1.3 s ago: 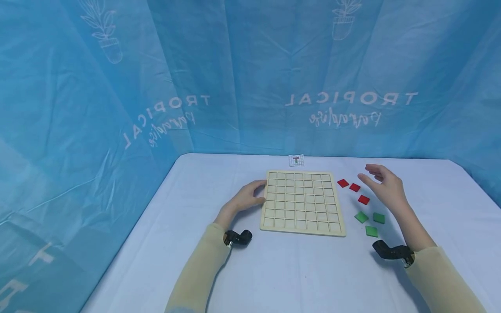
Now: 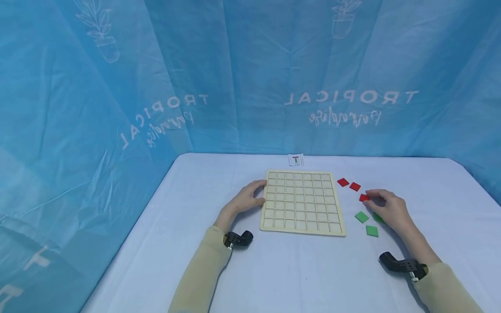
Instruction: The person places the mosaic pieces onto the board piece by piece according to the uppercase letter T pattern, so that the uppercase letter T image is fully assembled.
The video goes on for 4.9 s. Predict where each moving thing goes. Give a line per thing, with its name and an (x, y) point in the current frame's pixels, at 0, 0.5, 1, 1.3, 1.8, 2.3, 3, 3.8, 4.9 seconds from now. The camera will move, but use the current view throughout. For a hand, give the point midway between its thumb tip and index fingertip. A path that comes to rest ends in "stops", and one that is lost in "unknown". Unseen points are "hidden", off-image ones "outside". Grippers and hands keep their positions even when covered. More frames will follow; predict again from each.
red square mosaic tile: (364, 198) (362, 184) (329, 164) (310, 163) (294, 164) (289, 168) (289, 178) (289, 182) (289, 182)
right hand: (359, 196) (357, 181) (323, 163) (304, 161) (289, 163) (284, 167) (283, 176) (283, 180) (289, 165)

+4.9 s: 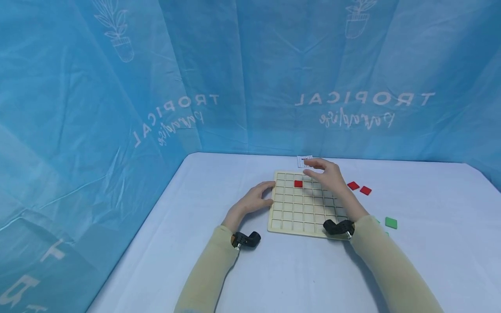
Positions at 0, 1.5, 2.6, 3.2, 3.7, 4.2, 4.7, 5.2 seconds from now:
red square mosaic tile: (366, 190) (366, 190) (365, 189) (365, 190) (366, 186) (366, 180) (360, 173) (340, 168)
right hand: (298, 167) (356, 174) (359, 186) (360, 188) (360, 184) (360, 178) (354, 170) (334, 166)

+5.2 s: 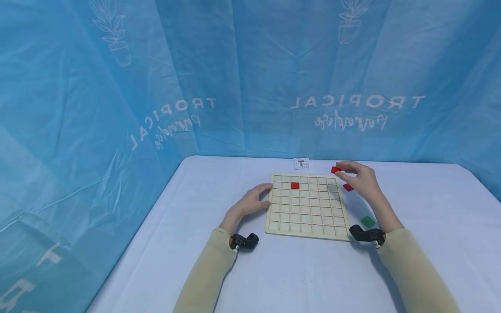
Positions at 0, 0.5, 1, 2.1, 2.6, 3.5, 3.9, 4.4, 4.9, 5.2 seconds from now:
red square mosaic tile: (336, 170) (318, 171) (309, 173) (304, 184) stops
right hand: (329, 167) (312, 170) (304, 172) (298, 182) (297, 184) (296, 169) (308, 167) (329, 165) (342, 168) (343, 174)

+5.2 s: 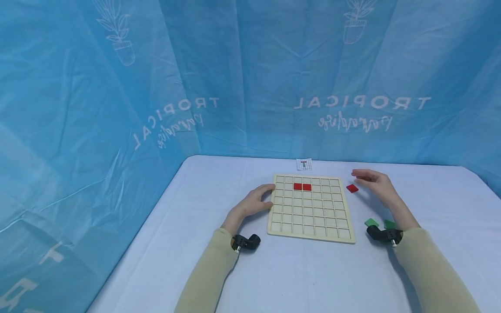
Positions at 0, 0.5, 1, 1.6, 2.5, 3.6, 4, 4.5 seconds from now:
red square mosaic tile: (352, 188) (352, 188) (352, 188) (352, 188) (346, 176) (323, 175) (319, 177) (318, 181)
right hand: (346, 175) (345, 181) (347, 185) (347, 185) (341, 173) (318, 173) (315, 175) (313, 179)

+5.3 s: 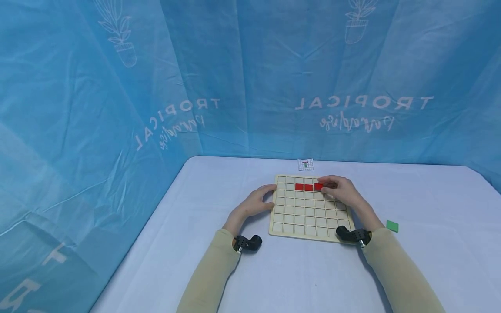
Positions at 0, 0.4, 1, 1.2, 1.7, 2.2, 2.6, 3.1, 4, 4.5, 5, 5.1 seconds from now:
right hand: (313, 184) (313, 185) (313, 184) (314, 180) (318, 170) (340, 171) (357, 177) (379, 194) (387, 210) (382, 218) (381, 223) (382, 223)

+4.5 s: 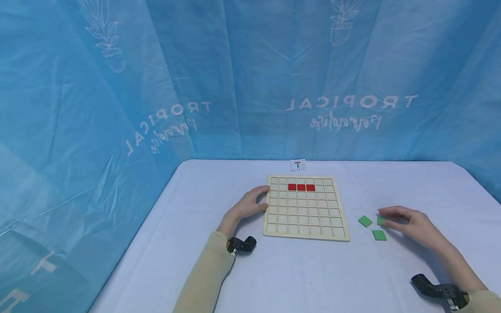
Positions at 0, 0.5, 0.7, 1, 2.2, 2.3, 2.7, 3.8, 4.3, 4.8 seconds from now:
green square mosaic tile: (381, 221) (382, 222) (382, 221) (385, 217) (368, 190) (364, 188) (343, 183) (306, 179) (304, 179) (304, 183)
right hand: (372, 215) (372, 219) (373, 219) (376, 215) (359, 189) (354, 187) (333, 182) (298, 178) (297, 178) (297, 183)

